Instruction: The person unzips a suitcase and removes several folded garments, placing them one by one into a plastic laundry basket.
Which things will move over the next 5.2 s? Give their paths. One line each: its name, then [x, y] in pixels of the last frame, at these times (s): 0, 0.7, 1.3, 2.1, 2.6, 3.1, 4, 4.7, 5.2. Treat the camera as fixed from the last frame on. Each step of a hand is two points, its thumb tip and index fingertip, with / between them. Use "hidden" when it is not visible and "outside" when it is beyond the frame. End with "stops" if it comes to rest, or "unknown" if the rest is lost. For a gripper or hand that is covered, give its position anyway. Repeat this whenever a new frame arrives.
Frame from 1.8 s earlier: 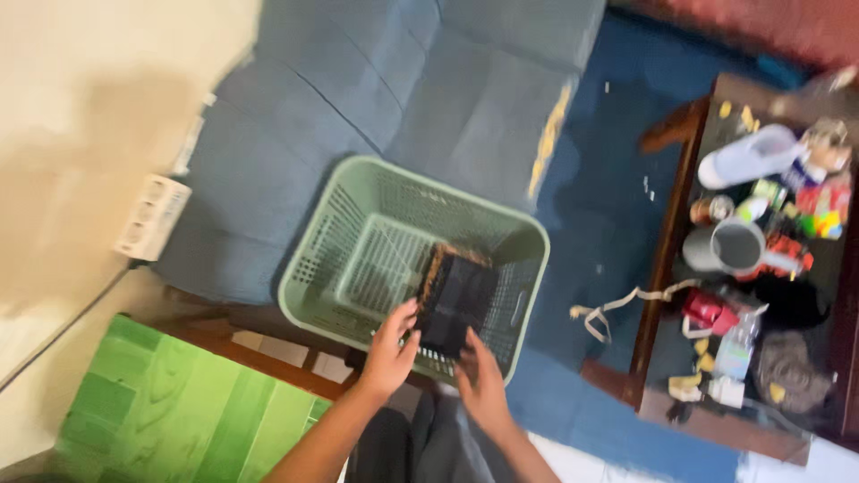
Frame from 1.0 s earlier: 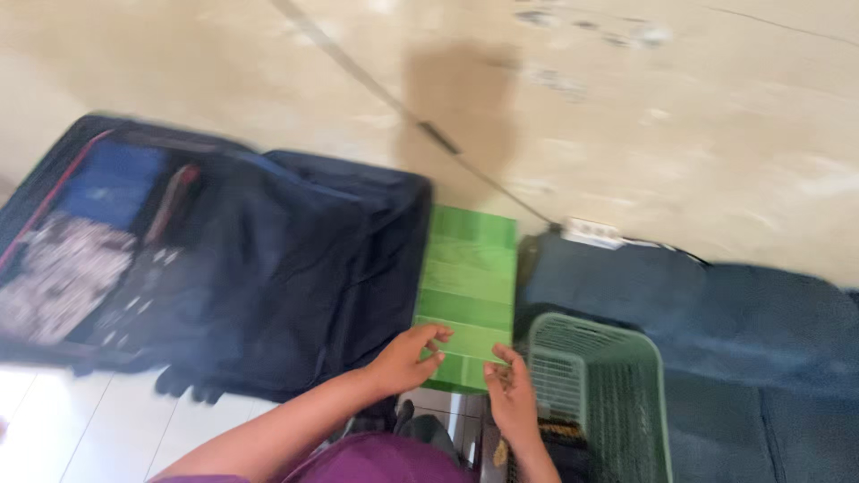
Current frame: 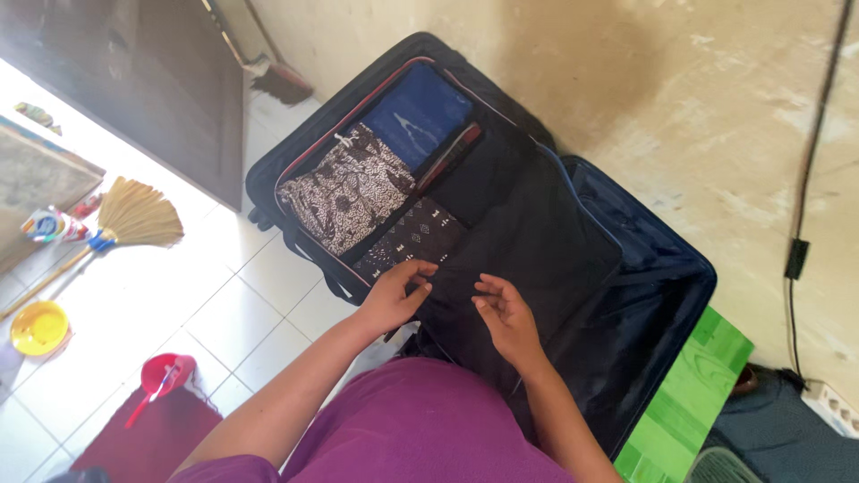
blue folded sarong: [417, 117] [417, 117] [416, 101] [413, 101] [385, 167] [406, 198] [517, 348] [526, 352] [553, 385]
left hand: [426, 287]/[432, 267] [365, 181]/[374, 162] [348, 187]/[364, 167] [351, 180]/[365, 175] [359, 144]/[374, 132] [380, 158]/[401, 154] [510, 310]/[529, 305] [547, 299]/[549, 308] [581, 345]/[586, 342]
right hand: [480, 302]/[481, 278] [418, 175]/[424, 160] [403, 120]/[434, 129] [431, 85]/[428, 85] [399, 163]/[398, 164] [437, 197]/[444, 189] [551, 369]/[556, 353] [525, 385]/[539, 362] [564, 417]/[569, 397]

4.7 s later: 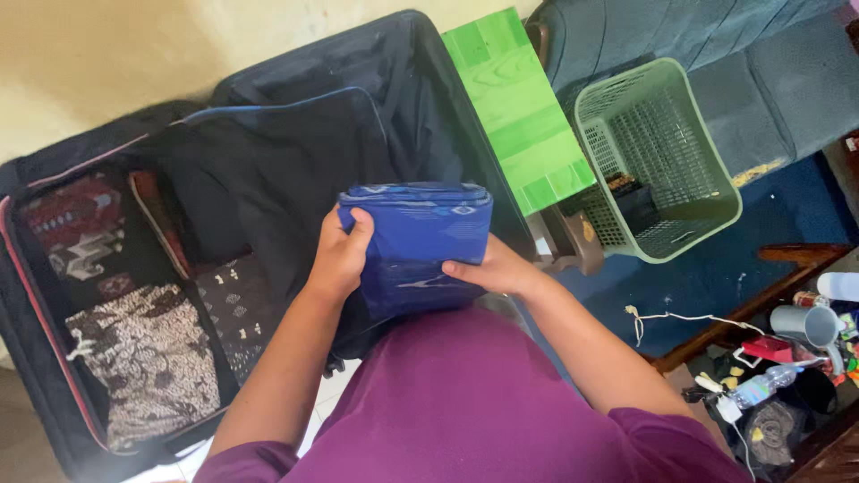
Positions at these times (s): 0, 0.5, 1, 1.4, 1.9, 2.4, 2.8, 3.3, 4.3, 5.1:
blue folded sarong: [419, 246] [469, 223] [603, 151] [653, 161] [616, 194] [598, 211] [621, 196] stops
left hand: [367, 209]/[382, 204] [434, 184]/[435, 173] [569, 160]/[558, 123] [628, 157]/[629, 130] [593, 195]/[595, 181] [572, 213]/[577, 198] [597, 201]/[597, 178] [616, 194]/[621, 184] [374, 260]/[360, 243] [260, 321]/[257, 304]
right hand: [446, 266]/[433, 235] [491, 235]/[478, 216] [618, 156]/[611, 143] [663, 169]/[669, 169] [622, 207]/[649, 202] [592, 231]/[615, 225] [609, 215]/[618, 216] [617, 197]/[618, 183] [415, 224]/[398, 198] [284, 279]/[270, 272]

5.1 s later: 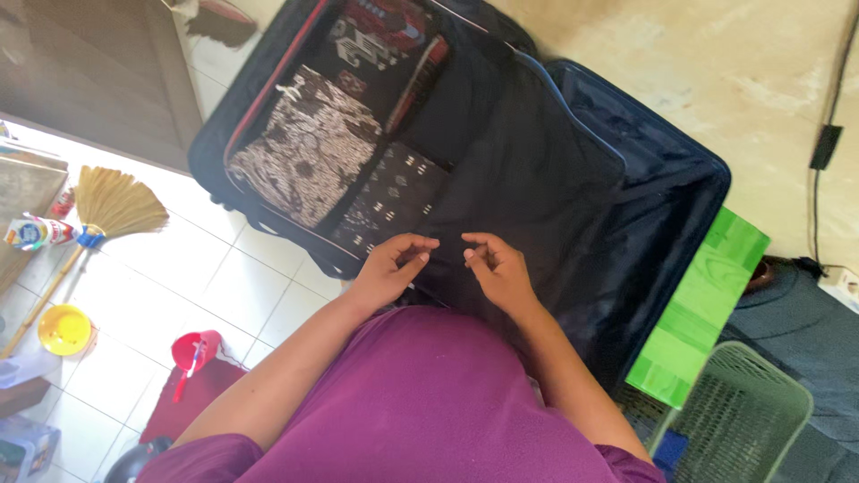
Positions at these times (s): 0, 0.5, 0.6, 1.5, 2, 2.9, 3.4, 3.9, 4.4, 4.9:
black sarong with red and white motifs: [372, 47] [372, 47] [372, 47] [415, 65] [411, 79] [379, 217] [459, 288] [497, 285] [553, 350] [620, 427]
left hand: [425, 257]/[435, 244] [298, 177]/[308, 171] [289, 170]/[299, 165] [269, 149]/[282, 146] [265, 73]/[313, 87] [363, 179]/[409, 201] [456, 228]/[504, 243] [473, 201]/[524, 228] [549, 367]/[633, 301] [645, 458]/[700, 423]
right hand: [466, 253]/[463, 236] [386, 128]/[421, 99] [389, 107]/[428, 88] [422, 50]/[447, 44] [424, 59]/[442, 36] [415, 225]/[449, 203] [514, 345]/[568, 303] [547, 341]/[574, 311] [587, 405]/[604, 372] [648, 476]/[659, 450]

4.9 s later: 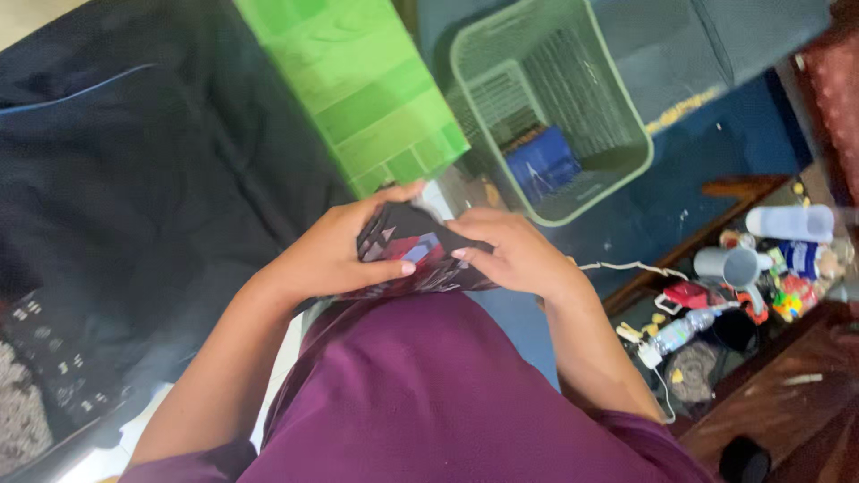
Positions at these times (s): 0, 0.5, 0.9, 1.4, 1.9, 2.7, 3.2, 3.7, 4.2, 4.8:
black sarong with red and white motifs: [413, 250] [487, 217] [508, 159] [539, 162] [581, 144] [553, 179] [547, 153] stops
left hand: [409, 269]/[416, 191] [464, 247]/[464, 211] [464, 207]/[452, 184] [498, 176]/[488, 167] [541, 159]/[533, 151] [501, 196]/[499, 187] [525, 194]/[525, 182] [494, 208]/[499, 195] [354, 235]/[358, 221] [138, 302]/[140, 283]
right hand: [456, 255]/[442, 231] [498, 238]/[484, 202] [499, 224]/[522, 198] [552, 187]/[525, 177] [587, 165]/[593, 161] [544, 208]/[568, 198] [531, 204]/[533, 200] [511, 193]/[507, 184] [388, 167]/[381, 158] [147, 260]/[130, 253]

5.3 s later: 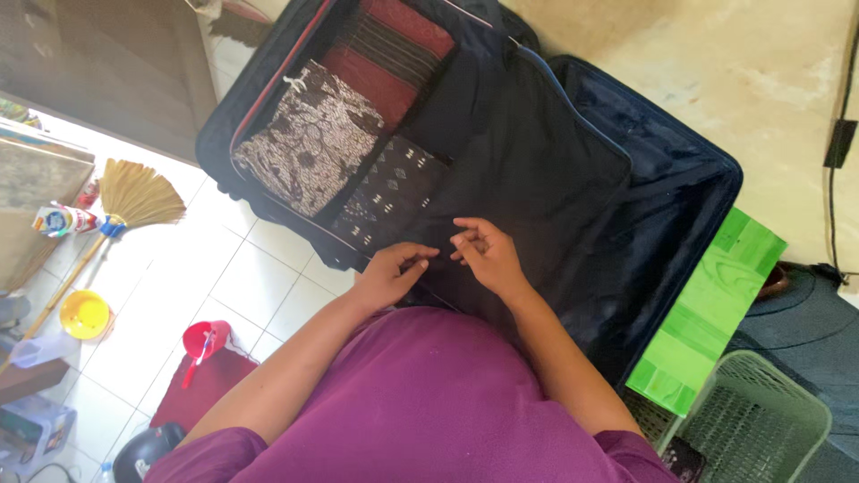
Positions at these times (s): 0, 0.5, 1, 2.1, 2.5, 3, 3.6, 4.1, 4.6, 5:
red sarong with dark stripes: [391, 56] [391, 56] [427, 63] [386, 196] [437, 255] outside [586, 415] [657, 414] [703, 453] outside
left hand: [426, 263]/[436, 251] [335, 187]/[345, 174] [305, 177]/[316, 168] [335, 106]/[392, 139] [384, 252]/[427, 223] outside [571, 406]/[580, 391] [654, 393]/[689, 368] [702, 435]/[752, 425] [693, 456]/[725, 446]
right hand: [458, 241]/[456, 223] [418, 124]/[447, 94] [432, 85]/[445, 95] [403, 229]/[409, 206] [454, 301]/[455, 268] outside/[509, 461] outside/[639, 462] [664, 456]/[694, 455] [682, 476]/[703, 482] outside

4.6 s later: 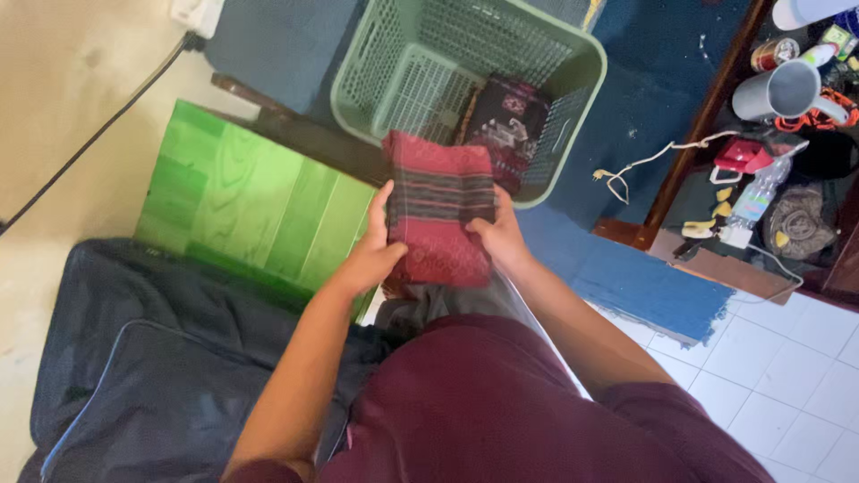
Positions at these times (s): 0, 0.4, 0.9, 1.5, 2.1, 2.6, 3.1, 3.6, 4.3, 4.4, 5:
red sarong with dark stripes: [440, 208] [525, 118] [525, 127] [517, 141] stops
left hand: [402, 249]/[389, 182] [477, 145]/[468, 99] [490, 165]/[474, 137] [501, 249]/[497, 219] [324, 450]/[312, 428] outside outside outside outside outside outside
right hand: [470, 226]/[483, 185] [544, 143]/[578, 109] [536, 168]/[551, 137] [500, 231]/[500, 218] [353, 367]/[344, 352] [310, 472]/[301, 468] outside outside outside outside outside

